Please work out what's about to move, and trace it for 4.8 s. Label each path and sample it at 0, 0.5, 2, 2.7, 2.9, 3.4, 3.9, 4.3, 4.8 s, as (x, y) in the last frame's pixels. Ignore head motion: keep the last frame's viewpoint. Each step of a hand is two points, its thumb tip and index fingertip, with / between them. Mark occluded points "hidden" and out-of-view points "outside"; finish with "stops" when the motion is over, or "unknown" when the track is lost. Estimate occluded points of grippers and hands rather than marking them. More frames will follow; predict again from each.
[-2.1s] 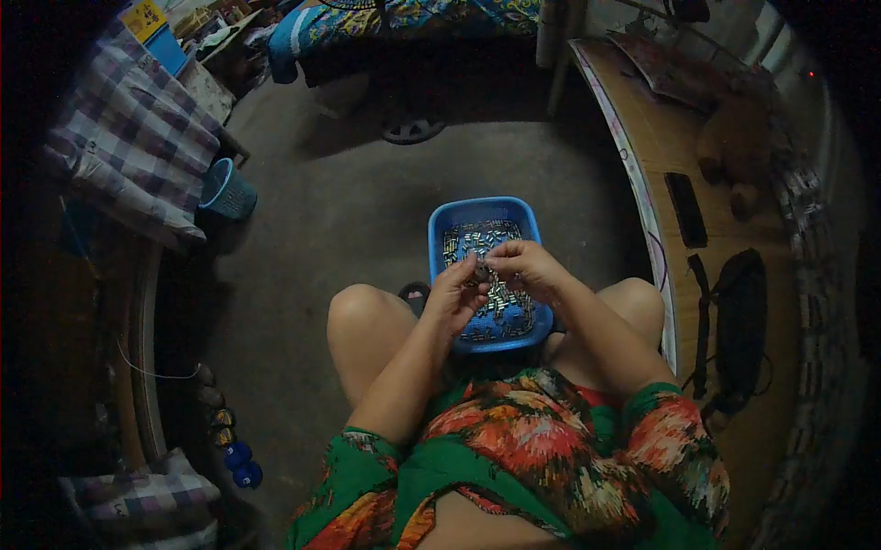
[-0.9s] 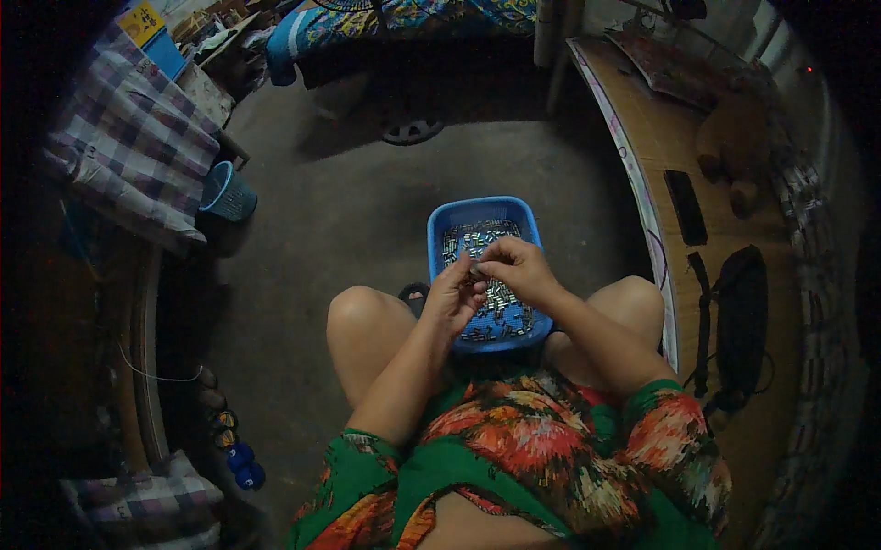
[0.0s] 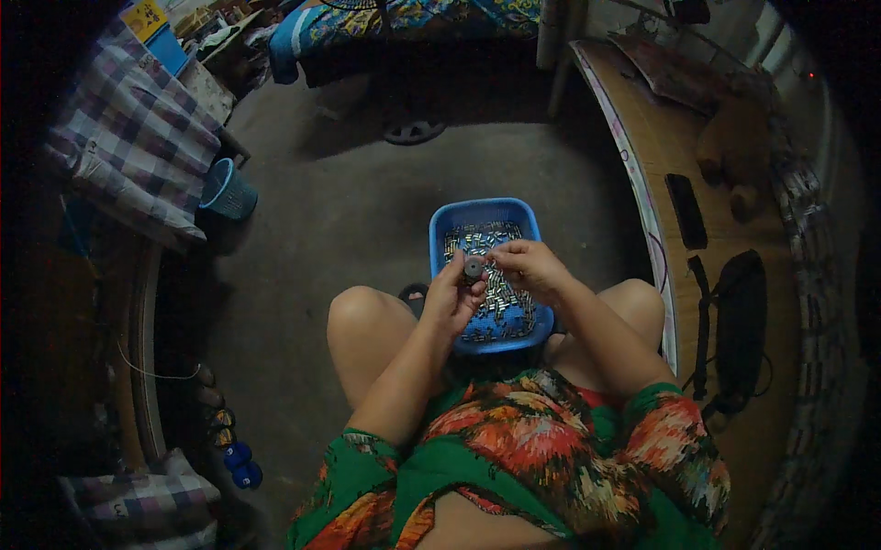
right hand: (497, 257)/(490, 257) (496, 259)/(491, 256) (494, 255)/(487, 260) (492, 260)/(484, 261) (491, 260)/(484, 260) (485, 268)/(483, 268) stops

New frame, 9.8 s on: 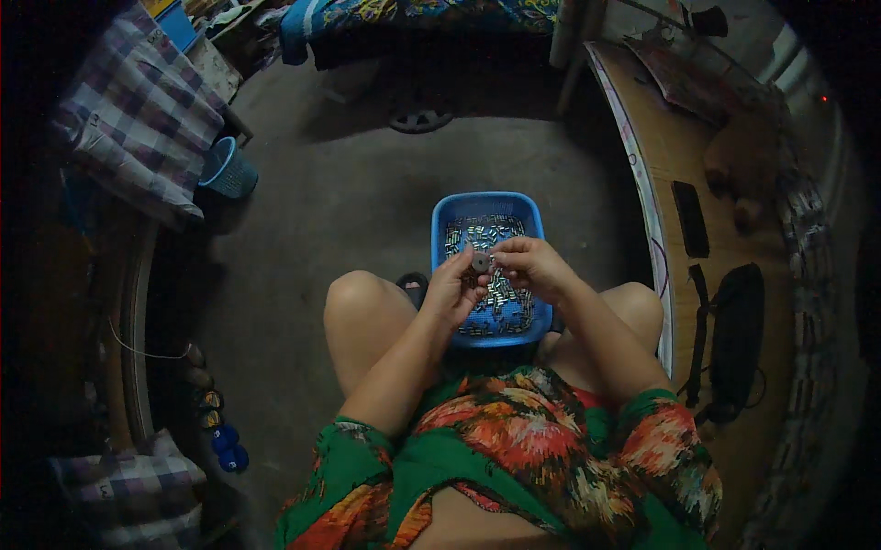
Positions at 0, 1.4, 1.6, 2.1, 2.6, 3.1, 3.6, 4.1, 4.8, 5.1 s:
right hand: (499, 254)/(496, 254) (489, 265)/(490, 264) (491, 262)/(491, 260) (496, 257)/(492, 255) (498, 254)/(496, 252) (493, 263)/(490, 255) (505, 247)/(498, 245) (487, 259)/(478, 257) (474, 264)/(471, 258) (472, 268)/(473, 262)

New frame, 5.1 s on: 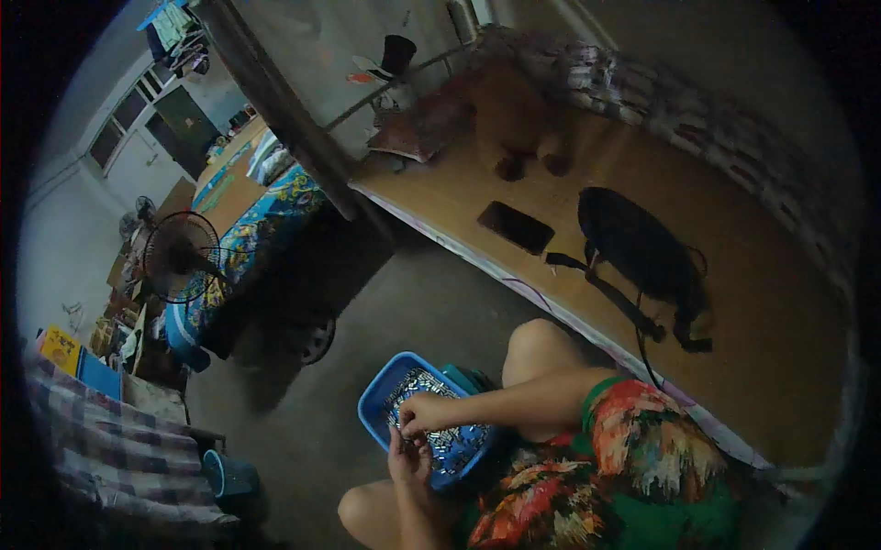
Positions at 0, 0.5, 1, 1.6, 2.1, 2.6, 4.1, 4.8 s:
right hand: (408, 435)/(407, 429) (411, 429)/(410, 423) (412, 429)/(412, 424) (411, 428)/(411, 423) (408, 427)/(411, 423) (416, 406)/(415, 413) (417, 425)/(420, 420) (418, 426)/(419, 418)

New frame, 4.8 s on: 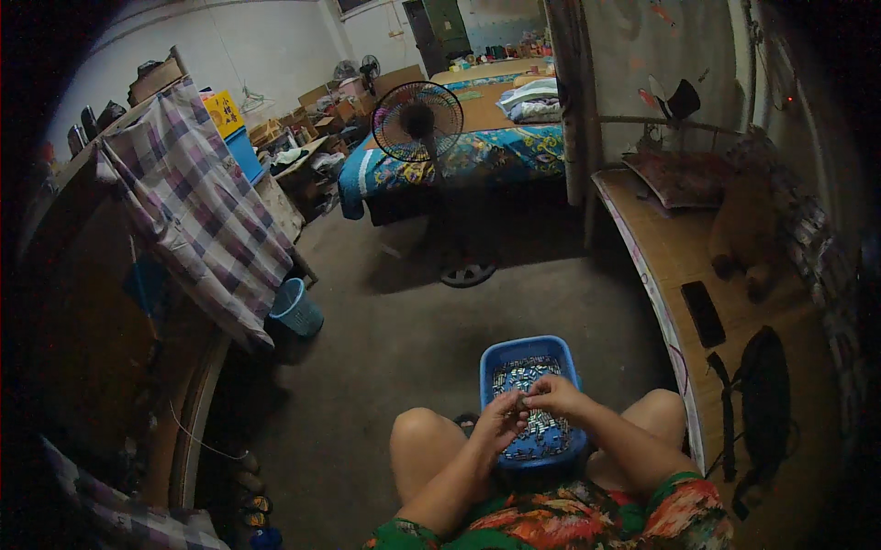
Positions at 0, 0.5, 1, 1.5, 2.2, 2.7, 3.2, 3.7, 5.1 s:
left hand: (513, 392)/(522, 395) (497, 379)/(515, 390) (505, 387)/(519, 395) stops
right hand: (526, 401)/(530, 396) (539, 379)/(536, 380) (534, 390)/(529, 389) (530, 394)/(531, 393) (523, 403)/(524, 401) (522, 394)/(523, 396) (527, 390)/(524, 391) (530, 386)/(527, 387) (523, 397)/(521, 393)

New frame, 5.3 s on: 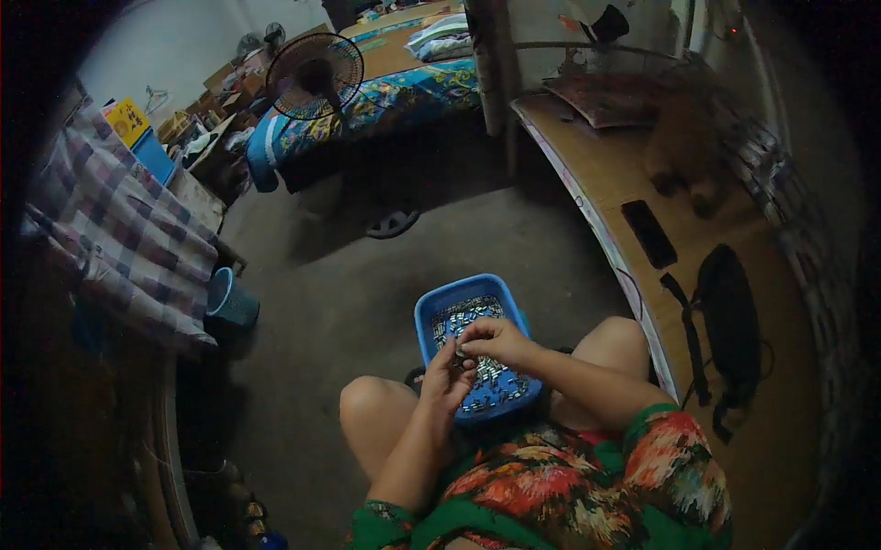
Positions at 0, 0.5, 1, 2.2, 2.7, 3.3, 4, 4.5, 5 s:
right hand: (466, 347)/(462, 342) (481, 321)/(473, 323) (475, 334)/(473, 339) (471, 345)/(470, 342) (472, 344)/(475, 341) (480, 328)/(475, 332) (479, 334)/(476, 331) (474, 351)/(474, 344) (475, 348)/(476, 342)

